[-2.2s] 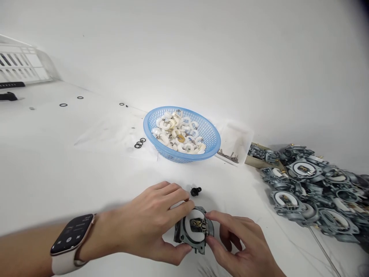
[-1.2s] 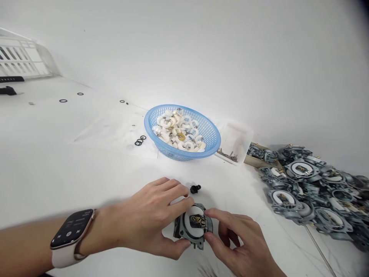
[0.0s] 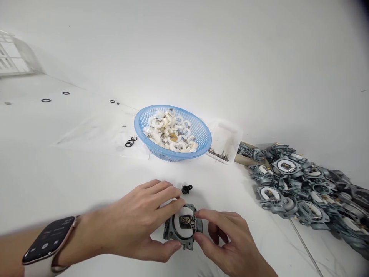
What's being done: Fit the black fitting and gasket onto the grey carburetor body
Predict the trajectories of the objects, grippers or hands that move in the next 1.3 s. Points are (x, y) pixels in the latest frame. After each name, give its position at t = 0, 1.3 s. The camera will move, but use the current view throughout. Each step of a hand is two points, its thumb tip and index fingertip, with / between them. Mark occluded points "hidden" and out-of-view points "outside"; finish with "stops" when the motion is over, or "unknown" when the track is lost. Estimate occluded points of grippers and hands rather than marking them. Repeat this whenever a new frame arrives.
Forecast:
right hand: (197, 228)/(197, 216) (195, 236)/(197, 215)

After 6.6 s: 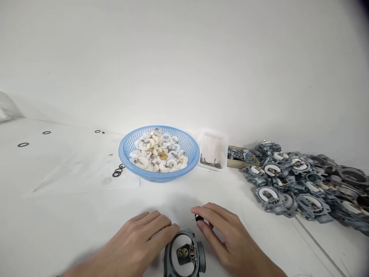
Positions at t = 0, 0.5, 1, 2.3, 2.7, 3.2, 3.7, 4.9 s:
grey carburetor body: (184, 256) (183, 257) (182, 257) (182, 257) (182, 257) (182, 256) (183, 266) (183, 265)
black fitting with metal clamp: (199, 218) (196, 218) (195, 219) (197, 222) (191, 220) (191, 220) (192, 221) (199, 229)
left hand: outside/(181, 232) (172, 276)/(181, 234) (169, 275)/(182, 234) (169, 276)/(182, 235) (170, 274)/(182, 235) (170, 273)/(182, 237) outside/(180, 242) outside/(181, 242)
right hand: (201, 222)/(189, 214) (200, 221)/(188, 212) (200, 221)/(189, 218) (204, 219)/(189, 211) (201, 220)/(190, 214) (199, 233)/(182, 231) (197, 226)/(188, 220) (203, 231)/(193, 229)

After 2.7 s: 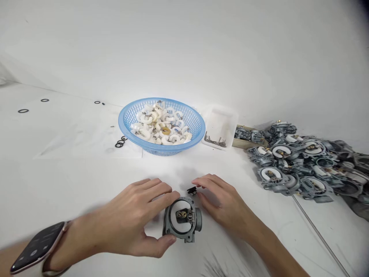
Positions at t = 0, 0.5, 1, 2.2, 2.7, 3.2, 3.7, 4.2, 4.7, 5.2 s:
grey carburetor body: (182, 219) (182, 218) (182, 225) stops
black fitting with metal clamp: (192, 190) (192, 191) (192, 191) (200, 198) (199, 199) (195, 215) (191, 227) (193, 217) (191, 220) (190, 221)
left hand: (170, 230)/(182, 201) (170, 229)/(182, 203) (167, 236)/(180, 207) (169, 237)/(181, 207) (169, 239)/(181, 209) (169, 239)/(178, 213) (170, 238)/(180, 212) stops
right hand: (202, 191)/(192, 185) (198, 202)/(182, 198) (197, 196)/(189, 190) (203, 200)/(194, 198) (201, 205)/(197, 190) (198, 216)/(195, 206) (193, 230)/(186, 221) (196, 223)/(186, 209) (194, 222)/(183, 211) (197, 225)/(184, 215)

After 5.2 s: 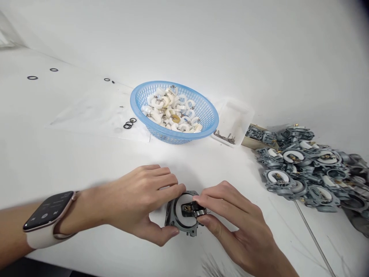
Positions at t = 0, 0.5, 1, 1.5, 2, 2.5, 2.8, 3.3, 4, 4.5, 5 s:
black fitting with metal clamp: (199, 209) (199, 210) (199, 211) (199, 209) (200, 208) (200, 206) (200, 204) (201, 202) (200, 202) (200, 198) (197, 199)
left hand: (175, 222)/(188, 197) (181, 229)/(180, 199) (185, 232)/(179, 201) (185, 230)/(180, 202) (183, 227)/(185, 200) (178, 221)/(189, 196) (178, 219)/(189, 195) (177, 220)/(180, 202) (176, 220)/(186, 199) (177, 221)/(186, 199) (179, 223)/(186, 198)
right hand: (204, 214)/(194, 203) (199, 216)/(199, 204) (204, 211)/(200, 208) (208, 215)/(196, 202) (208, 212)/(196, 200) (206, 211)/(194, 200) (205, 211)/(194, 196) (208, 206)/(193, 194) (207, 206)/(194, 196) (207, 196)/(194, 191) (205, 198)/(194, 192)

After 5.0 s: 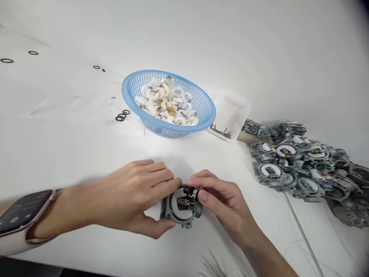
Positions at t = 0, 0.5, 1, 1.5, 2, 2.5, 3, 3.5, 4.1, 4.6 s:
right hand: (199, 191)/(189, 185) (199, 199)/(191, 188) (198, 200)/(191, 187) (197, 200)/(193, 187) (197, 200)/(192, 188) (196, 198)/(192, 187) (197, 199)/(193, 189) (199, 197)/(195, 188) (196, 198)/(192, 187) (196, 198)/(192, 188)

